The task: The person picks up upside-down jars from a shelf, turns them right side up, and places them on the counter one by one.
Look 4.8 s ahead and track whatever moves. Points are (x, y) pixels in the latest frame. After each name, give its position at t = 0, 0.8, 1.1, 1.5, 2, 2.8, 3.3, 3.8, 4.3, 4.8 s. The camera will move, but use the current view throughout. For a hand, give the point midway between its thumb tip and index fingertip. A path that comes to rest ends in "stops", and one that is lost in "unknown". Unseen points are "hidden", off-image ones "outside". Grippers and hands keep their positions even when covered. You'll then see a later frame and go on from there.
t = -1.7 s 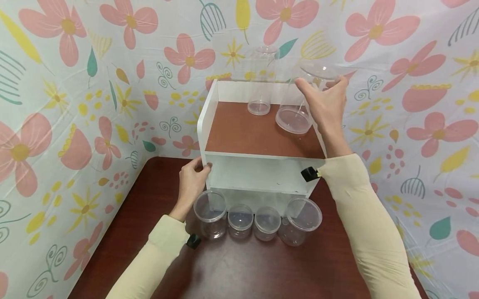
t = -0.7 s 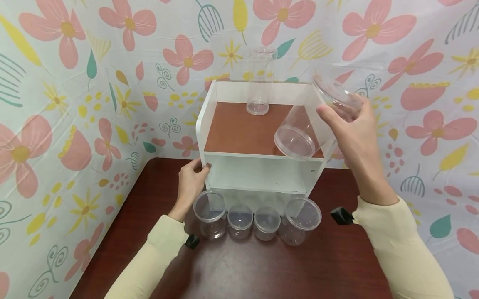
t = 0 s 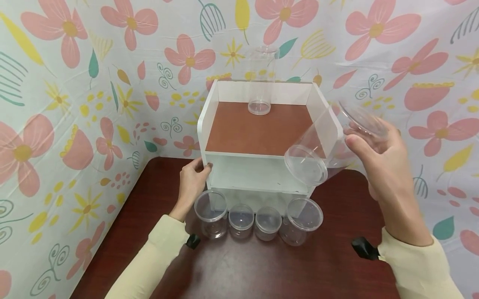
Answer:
wide tall clear lidded jar: (332, 144) (335, 170) (328, 178) (321, 184) (311, 193) (298, 199) (290, 199) (284, 200) (278, 199) (273, 200)
left hand: (218, 161) (218, 161) (218, 161) (218, 160) (212, 168) (241, 191) (254, 204) (259, 209) (264, 212) (261, 213)
right hand: (361, 126) (362, 155) (353, 162) (348, 170) (339, 180) (324, 187) (319, 188) (314, 189) (310, 191) (305, 193)

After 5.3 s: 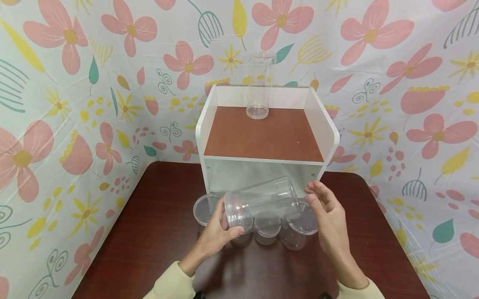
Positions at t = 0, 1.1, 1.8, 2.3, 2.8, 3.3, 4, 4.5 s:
wide tall clear lidded jar: (262, 203) (239, 206) (214, 199) (186, 187) (171, 190) (165, 197) (178, 213) (181, 215)
left hand: (246, 210) (221, 195) (197, 182) (171, 174) (161, 174) (161, 182) (177, 201) (182, 204)
right hand: (318, 188) (323, 171) stops

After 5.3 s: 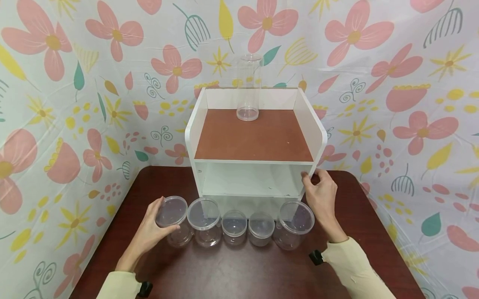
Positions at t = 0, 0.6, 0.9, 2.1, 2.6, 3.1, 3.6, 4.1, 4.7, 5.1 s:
left hand: (179, 211) (180, 212) (180, 212) (180, 187) (199, 173) (221, 136) (233, 107) (243, 92) (249, 82) (252, 81)

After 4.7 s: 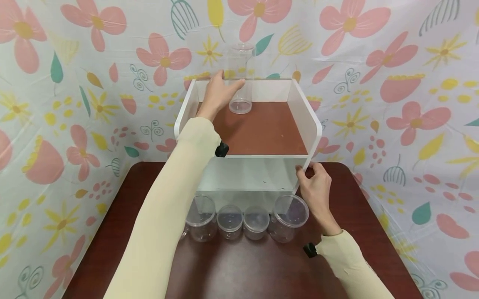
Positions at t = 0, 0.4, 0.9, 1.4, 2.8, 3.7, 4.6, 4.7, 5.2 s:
slim tall clear lidded jar: (240, 79) (240, 79) (241, 79) (237, 81) (219, 93) (219, 112) (208, 138) (206, 142) (216, 162)
left hand: (241, 73) (244, 72) (247, 71) (246, 73) (226, 85) (225, 105) (212, 132) (212, 136) (220, 157)

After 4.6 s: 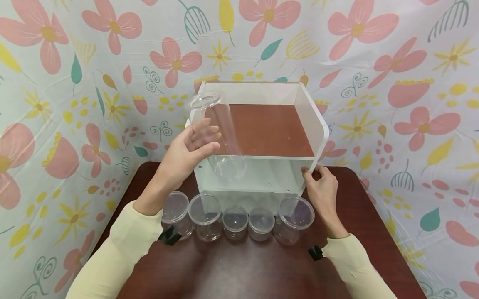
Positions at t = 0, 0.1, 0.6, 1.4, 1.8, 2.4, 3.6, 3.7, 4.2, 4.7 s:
slim tall clear lidded jar: (219, 138) (217, 142) (225, 161) (228, 178) (230, 185) (232, 188) (240, 194) (241, 195) (250, 195) (259, 205)
left hand: (222, 132) (222, 136) (229, 157) (232, 174) (234, 181) (235, 183) (241, 189) (240, 189) (220, 182) (208, 180)
right hand: (314, 168) (314, 168) (314, 168) (320, 174) (303, 188) (279, 206) (264, 214) (265, 214) (278, 214) (295, 209)

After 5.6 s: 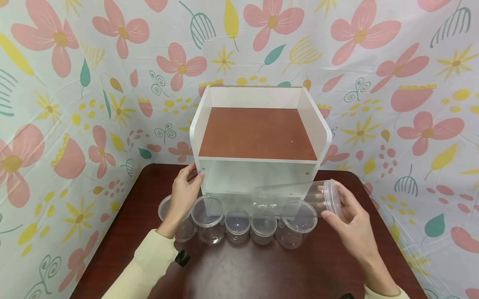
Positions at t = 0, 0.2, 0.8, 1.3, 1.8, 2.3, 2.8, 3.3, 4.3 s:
slim tall clear lidded jar: (298, 199) (311, 197) (346, 188) (360, 183) (356, 189) (347, 200) (337, 212) (329, 219) (325, 223)
right hand: (333, 196) (347, 192) (379, 180) (391, 174) (380, 177) (366, 187) (351, 198) (343, 205) (339, 210)

